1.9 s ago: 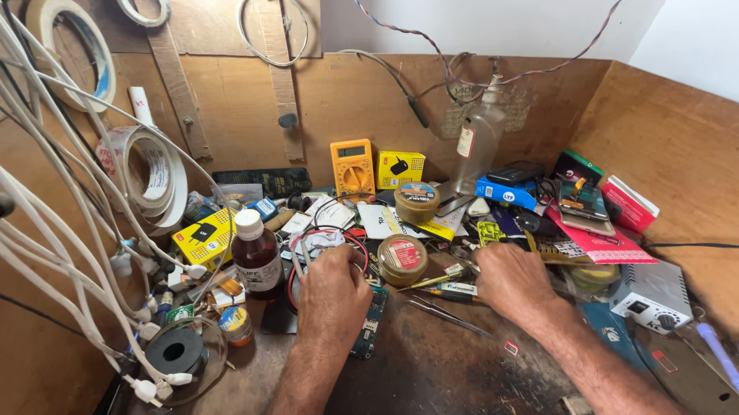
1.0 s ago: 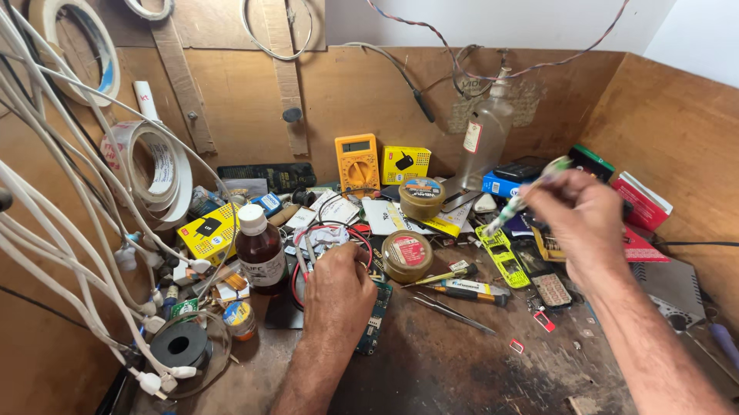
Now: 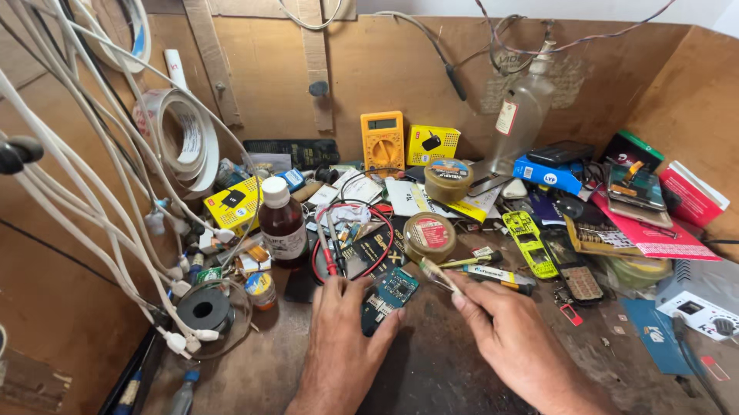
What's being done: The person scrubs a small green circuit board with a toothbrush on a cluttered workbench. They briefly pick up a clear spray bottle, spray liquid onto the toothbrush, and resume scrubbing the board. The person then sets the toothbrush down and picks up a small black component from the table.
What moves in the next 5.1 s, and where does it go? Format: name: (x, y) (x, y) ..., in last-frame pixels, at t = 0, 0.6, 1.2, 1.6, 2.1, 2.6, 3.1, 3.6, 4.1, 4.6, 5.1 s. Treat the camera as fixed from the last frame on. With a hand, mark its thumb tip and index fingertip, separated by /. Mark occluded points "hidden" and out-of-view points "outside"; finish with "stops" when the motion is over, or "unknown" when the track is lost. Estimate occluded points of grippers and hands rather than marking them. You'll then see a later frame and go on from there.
green and white toothbrush: (453, 287) (432, 300) (420, 297) (420, 291) (411, 306) (416, 292) (417, 307) (421, 292) (420, 289) (425, 295) (462, 309)
small green circuit board: (388, 297) (393, 311) (388, 318) (390, 318) (395, 316) (384, 316) (392, 316) (390, 316) (392, 316) (390, 316) (384, 313)
left hand: (395, 317)/(369, 276) (399, 321)/(383, 299) (391, 320)/(379, 296) (394, 316)/(380, 295) (395, 316)/(383, 292) (392, 314)/(376, 292) (395, 318)/(381, 293) (394, 314)/(379, 294) (395, 317)/(379, 295) (393, 316)/(376, 295) (391, 314)/(374, 293)
right hand: (458, 300)/(451, 276) (438, 334)/(415, 295) (430, 324)/(406, 287) (429, 314)/(407, 282) (425, 317)/(400, 280) (424, 317)/(402, 285) (420, 317)/(403, 290) (428, 316)/(410, 284) (425, 313)/(403, 278) (435, 317)/(417, 283) (463, 325)/(452, 301)

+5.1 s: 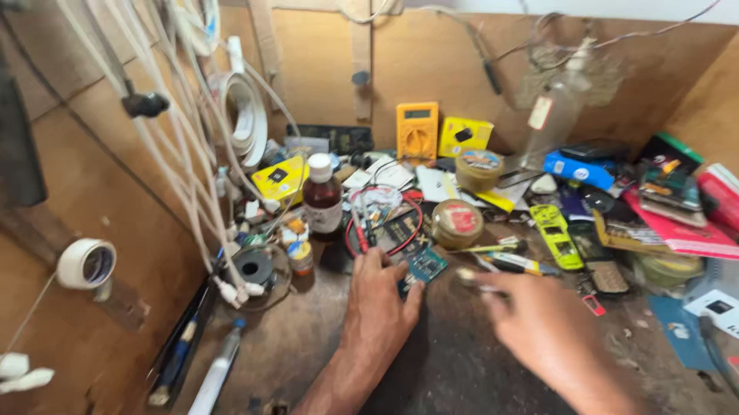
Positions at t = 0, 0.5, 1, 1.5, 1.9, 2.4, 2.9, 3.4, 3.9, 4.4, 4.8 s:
green and white toothbrush: (487, 287) (443, 277) (445, 268) (455, 268) (446, 277) (455, 265) (448, 269) (450, 265) (460, 263) stops
left hand: (420, 285)/(405, 265) (421, 284)/(408, 263) (416, 284)/(402, 263) (421, 282)/(407, 261) (422, 282)/(407, 263) (421, 285)/(408, 266) (427, 283)/(417, 263) (423, 279)/(416, 255) stops
right hand: (487, 300)/(477, 279) (451, 295)/(437, 267) (449, 286)/(437, 255) (458, 279)/(451, 256) (452, 292)/(439, 267) (457, 277)/(448, 255) (455, 285)/(443, 261) (454, 277)/(446, 258) (461, 277)/(455, 256) (455, 277)/(450, 254) (465, 277)/(459, 252)

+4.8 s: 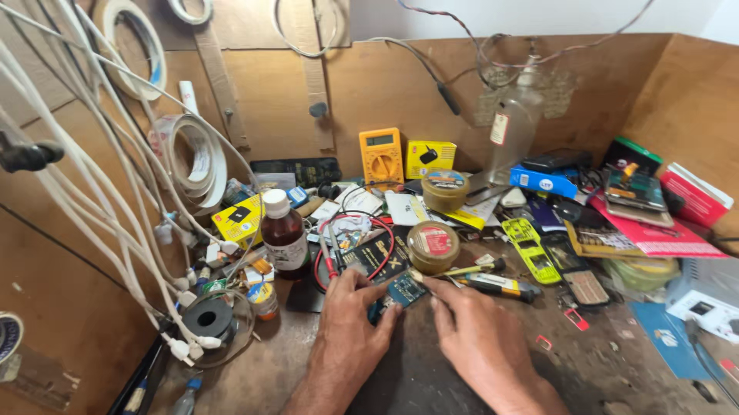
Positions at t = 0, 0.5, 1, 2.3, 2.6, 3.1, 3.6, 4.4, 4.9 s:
green and white toothbrush: (433, 289) (439, 291) (425, 302) (417, 308) (431, 290) (433, 311) (439, 298) (459, 294) (413, 305)
left hand: (398, 309)/(384, 288) (398, 309)/(384, 287) (395, 307)/(384, 286) (397, 317)/(350, 243) (395, 314)/(353, 243) (398, 316)/(359, 246) stops
right hand: (438, 305)/(430, 279) (443, 304)/(435, 288) (426, 311)/(418, 294) (421, 322)/(406, 297) (434, 304)/(421, 278) (438, 328)/(427, 303) (442, 311)/(429, 285) (454, 304)/(451, 286) (418, 321)/(403, 293)

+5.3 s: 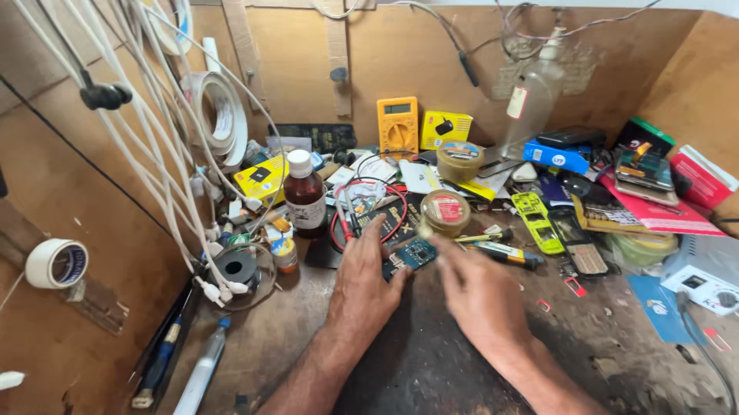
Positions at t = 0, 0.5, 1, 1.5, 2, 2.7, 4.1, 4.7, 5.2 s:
green and white toothbrush: (440, 247) (463, 247) (461, 248) (443, 254) (404, 257) (401, 263) (430, 260) (419, 266) (443, 263)
left hand: (408, 273)/(380, 215) (410, 275)/(388, 224) (401, 279)/(391, 233) (383, 257)/(382, 243) (380, 264)/(386, 251) (382, 261)/(389, 251) (379, 252)/(378, 241) (397, 269)/(386, 251) (395, 266)/(381, 247)
right hand: (442, 261)/(436, 237) (453, 248)/(458, 227) (452, 248)/(457, 229) (434, 260)/(436, 234) (409, 271)/(397, 243) (411, 284)/(393, 251) (426, 271)/(421, 250) (423, 279)/(411, 252) (435, 268)/(431, 245)

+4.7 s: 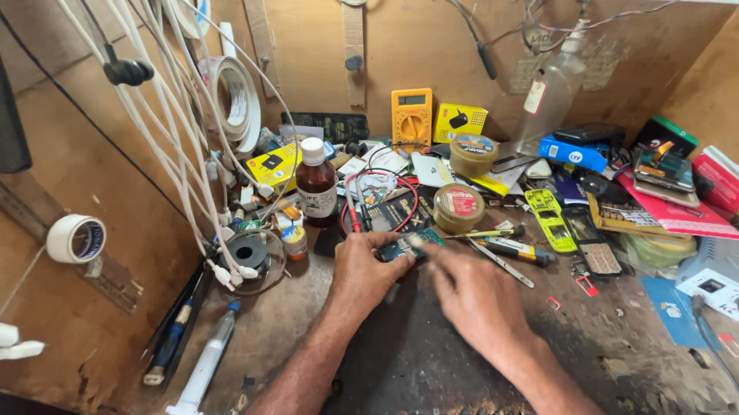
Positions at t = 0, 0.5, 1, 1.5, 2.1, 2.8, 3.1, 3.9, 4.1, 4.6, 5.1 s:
green and white toothbrush: (431, 255) (455, 253) (445, 254) (447, 249) (452, 247) (439, 245) (430, 247) (439, 237) (431, 243) (434, 241) (423, 256)
left hand: (408, 258)/(397, 239) (406, 255)/(392, 235) (403, 241)/(397, 234) (391, 236)/(402, 238) (394, 236)/(400, 240) (396, 249)/(405, 233) stops
right hand: (434, 268)/(423, 241) (447, 258)/(444, 234) (442, 267)/(438, 243) (439, 255)/(437, 229) (446, 253)/(446, 227) (434, 255)/(428, 233) (432, 259)/(427, 242) (438, 246)/(433, 223) (433, 258)/(424, 231) (436, 255)/(430, 233) (426, 270)/(417, 241)

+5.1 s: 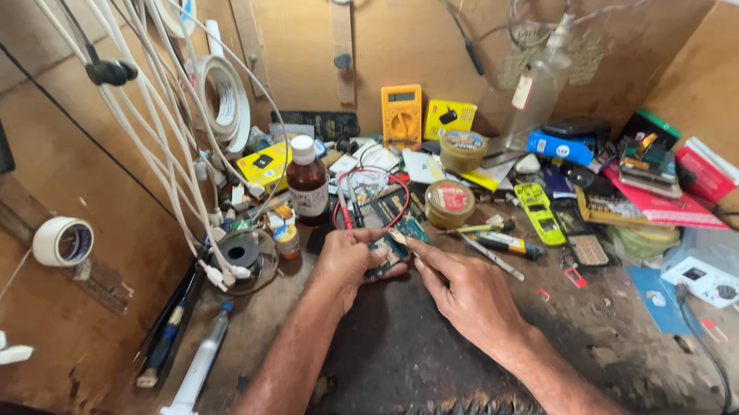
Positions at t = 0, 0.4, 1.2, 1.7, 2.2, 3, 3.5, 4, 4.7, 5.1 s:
green and white toothbrush: (417, 254) (435, 252) (422, 252) (437, 242) (415, 255) (524, 152) (602, 44) (591, 35) (667, 54) (671, 61)
small green circuit board: (394, 249) (395, 245) (389, 244) (392, 245) (395, 241) (410, 257) (421, 252) stops
clear spray bottle: (538, 89) (538, 89) (538, 89) (538, 89) (538, 89) (538, 89) (537, 100) (538, 96) (564, 81) (565, 97)
left hand: (386, 248)/(396, 235) (385, 249)/(396, 231) (381, 249)/(391, 229) (383, 249)/(393, 232) (384, 246)/(395, 225) (390, 235)/(391, 222) (399, 169)/(403, 152) (406, 174)/(409, 156) (406, 187)/(410, 171) (410, 191)/(412, 178)
right hand: (420, 268)/(411, 239) (433, 264)/(428, 240) (428, 270)/(414, 238) (438, 253)/(433, 231) (420, 270)/(407, 244) (521, 174)/(522, 170) (546, 71)/(604, 62) (533, 68)/(577, 57) (588, 64)/(648, 33) (604, 44)/(628, 68)

